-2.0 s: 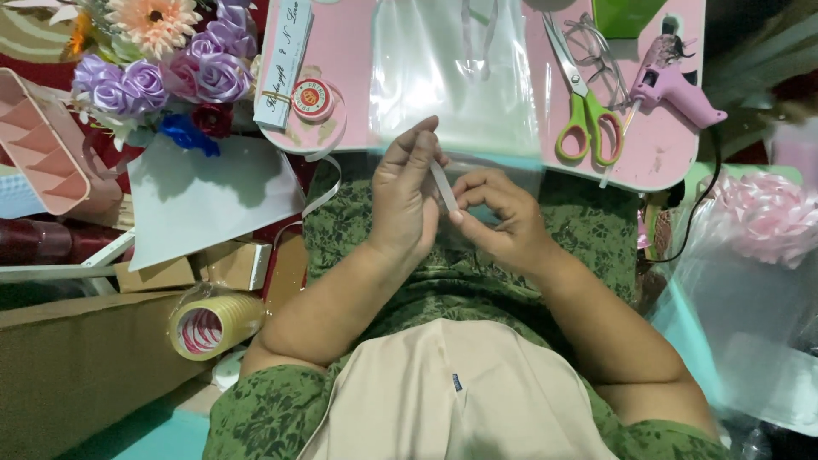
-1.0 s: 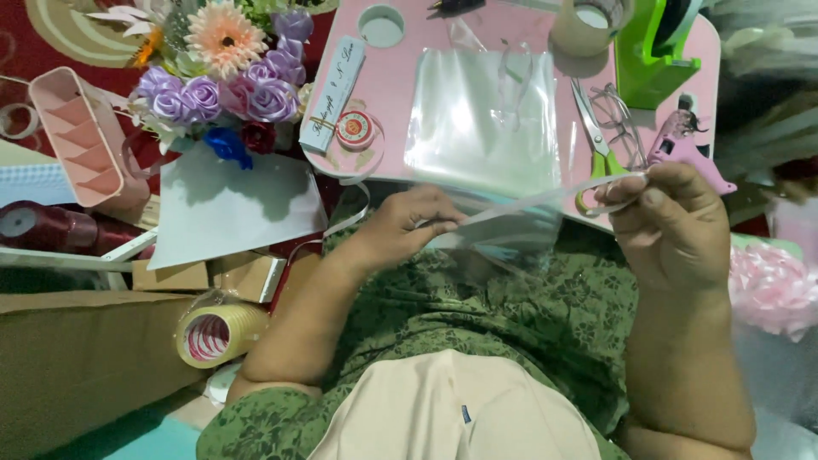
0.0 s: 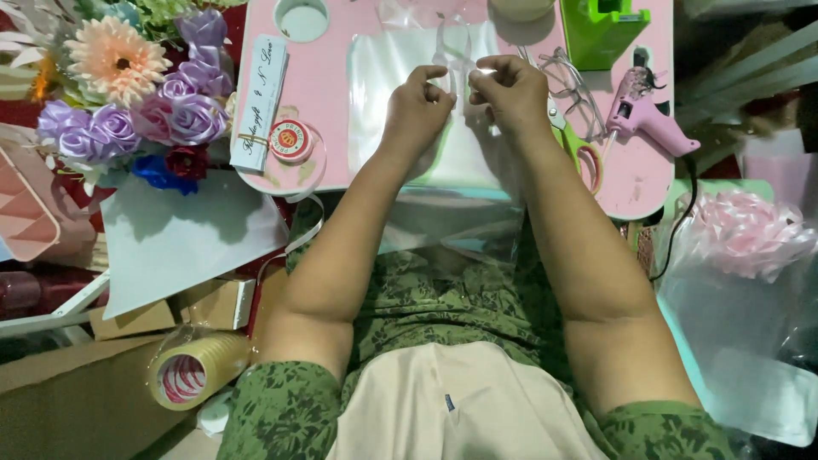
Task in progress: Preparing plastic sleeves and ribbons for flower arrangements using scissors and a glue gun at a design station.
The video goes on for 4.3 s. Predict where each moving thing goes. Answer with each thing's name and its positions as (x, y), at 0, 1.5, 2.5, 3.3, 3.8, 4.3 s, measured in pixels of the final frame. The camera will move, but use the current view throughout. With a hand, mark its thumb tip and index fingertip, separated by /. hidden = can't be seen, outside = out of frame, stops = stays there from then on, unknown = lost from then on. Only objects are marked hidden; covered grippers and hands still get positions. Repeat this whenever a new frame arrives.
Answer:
pale pink ribbon strip: (458, 60) (441, 51) (439, 49) (452, 114) (480, 245) (497, 214)
pink hot glue gun: (643, 114) (643, 114) (643, 114) (643, 114) (644, 116) (695, 227)
left hand: (449, 97)/(447, 73) (439, 102)/(450, 96) (440, 100)/(451, 86) (472, 137)/(491, 136) (487, 192)/(494, 180) (505, 211)/(493, 191)
right hand: (471, 73)/(478, 66) (468, 95)/(472, 79) (465, 100)/(464, 54) (583, 177)/(599, 149) (655, 142)/(670, 109) (649, 229)/(667, 194)

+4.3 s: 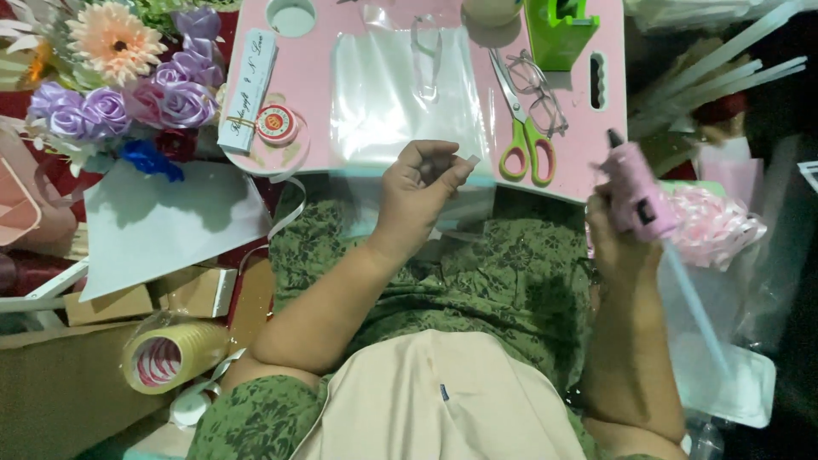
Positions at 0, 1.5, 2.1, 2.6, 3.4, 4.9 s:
pale pink ribbon strip: (460, 172) (461, 197) (459, 198) (463, 199) (440, 220) (423, 195)
pink hot glue gun: (635, 189) (560, 238) (520, 235) (531, 230) (524, 233) (589, 107)
left hand: (467, 168)/(457, 152) (469, 190)/(470, 185) (467, 192)/(466, 187) (469, 194)/(468, 191) (462, 196)/(461, 194) (428, 168)/(427, 176)
right hand: (598, 195)/(610, 159) (518, 229)/(538, 220) (501, 224)/(520, 212) (510, 222)/(531, 209) (514, 225)/(535, 211) (594, 110)/(612, 87)

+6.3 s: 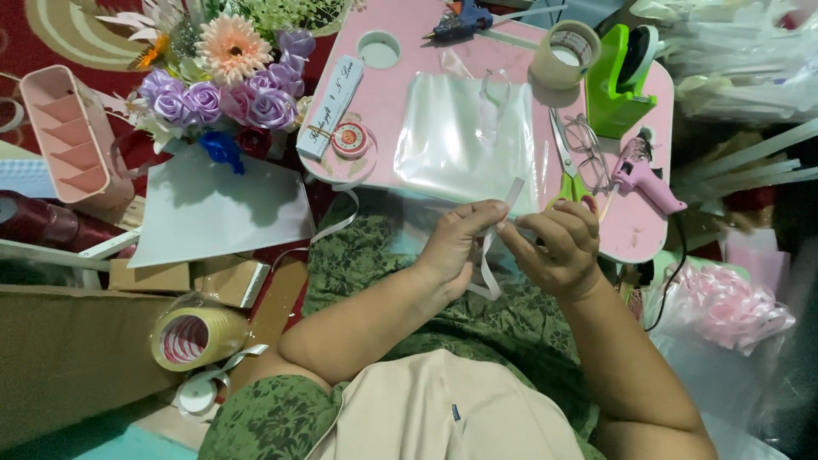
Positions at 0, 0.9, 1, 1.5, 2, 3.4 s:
right hand: (504, 219)/(500, 227) (503, 215)/(504, 225) (502, 212)/(506, 224) (499, 212)/(502, 223) (500, 215)/(502, 220) (520, 211)/(516, 206)

